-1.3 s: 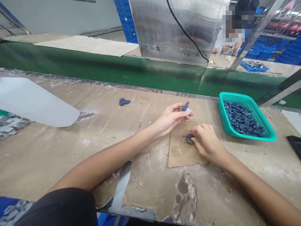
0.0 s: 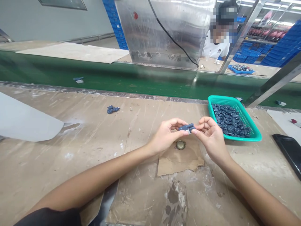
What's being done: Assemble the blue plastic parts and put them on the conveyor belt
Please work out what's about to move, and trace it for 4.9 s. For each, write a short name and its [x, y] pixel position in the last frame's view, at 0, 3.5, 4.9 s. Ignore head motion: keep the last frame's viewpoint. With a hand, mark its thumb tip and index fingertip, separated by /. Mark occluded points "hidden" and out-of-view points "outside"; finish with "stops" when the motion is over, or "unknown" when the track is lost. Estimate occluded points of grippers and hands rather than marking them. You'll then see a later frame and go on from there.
blue and grey plastic part: [184, 128] [188, 94] [188, 94]
blue and grey plastic part: [79, 80] [79, 80] [153, 77]
left hand: [189, 134]/[188, 128] [169, 96]/[170, 95] [149, 87]/[149, 81]

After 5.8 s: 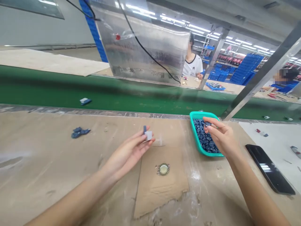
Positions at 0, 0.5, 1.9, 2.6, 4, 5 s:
blue and grey plastic part: [148, 134] [147, 141] [159, 164] [170, 157] [214, 113] [214, 113]
small blue plastic piece: [207, 124] [165, 167] [165, 161] [176, 156] hidden hidden
blue and grey plastic part: [85, 101] [85, 101] [85, 101] [85, 101] [141, 120] [163, 146]
left hand: [146, 136]/[149, 126] [150, 144]/[153, 135] [162, 168]/[163, 159] [170, 156]/[174, 148] [143, 126]/[142, 121] [160, 161]/[163, 146]
right hand: [207, 125]/[204, 120] [168, 168]/[163, 170] [169, 162]/[177, 142] [177, 157]/[177, 131] [203, 130]/[201, 129] [177, 152]/[188, 144]

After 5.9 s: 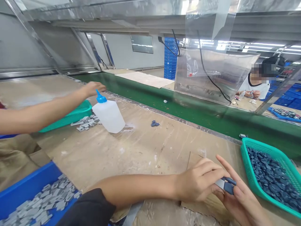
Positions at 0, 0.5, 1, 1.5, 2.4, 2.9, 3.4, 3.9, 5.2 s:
blue and grey plastic part: [223, 183] [205, 120] [203, 126] [203, 126] [203, 126] [203, 126] [203, 126] hidden hidden
blue and grey plastic part: [165, 101] [165, 101] [188, 106] [204, 109] [211, 149] [208, 152] [217, 166] [229, 170] [219, 130]
small blue plastic piece: hidden hidden hidden hidden [237, 165] [210, 178] [220, 167] [225, 175] hidden
blue and grey plastic part: hidden [140, 98] [140, 98] [140, 98] [140, 98] [140, 98] [140, 98] [140, 98] [178, 112]
left hand: [221, 191]/[229, 180] [206, 123]/[209, 122] [180, 106]/[180, 100] [203, 112]/[201, 112] [206, 153]/[208, 146] [208, 158]/[211, 149] [216, 176]/[217, 164] [217, 173]/[225, 168] [186, 116]/[185, 113]
right hand: [236, 184]/[217, 161] [262, 166]/[260, 158] [263, 165]/[260, 163] [267, 169]/[261, 162] [238, 167]/[234, 164] [216, 179]/[215, 183] [223, 170]/[237, 173] [229, 176]/[221, 162] [261, 163]/[254, 157]

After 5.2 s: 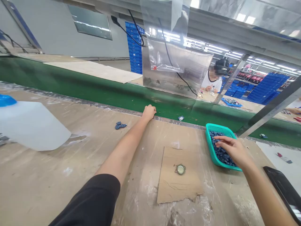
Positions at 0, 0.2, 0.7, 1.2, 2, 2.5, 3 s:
blue and grey plastic part: [156, 112] [159, 112] [165, 126] [182, 146] [185, 154] [189, 163] [193, 172]
small blue plastic piece: hidden [205, 148] [182, 168] [194, 153] [190, 154] [194, 165] [198, 173]
left hand: [158, 112]/[157, 110] [160, 112]/[160, 106] [166, 119]/[166, 116] [186, 153]/[184, 143] [188, 160]/[188, 152] [191, 167]/[192, 161] [196, 175]/[200, 170]
right hand: [219, 142]/[214, 139] [206, 149]/[202, 147] [187, 168]/[185, 177] [197, 155]/[207, 156] [194, 156]/[201, 151] [196, 166]/[187, 150] [202, 182]/[185, 152]

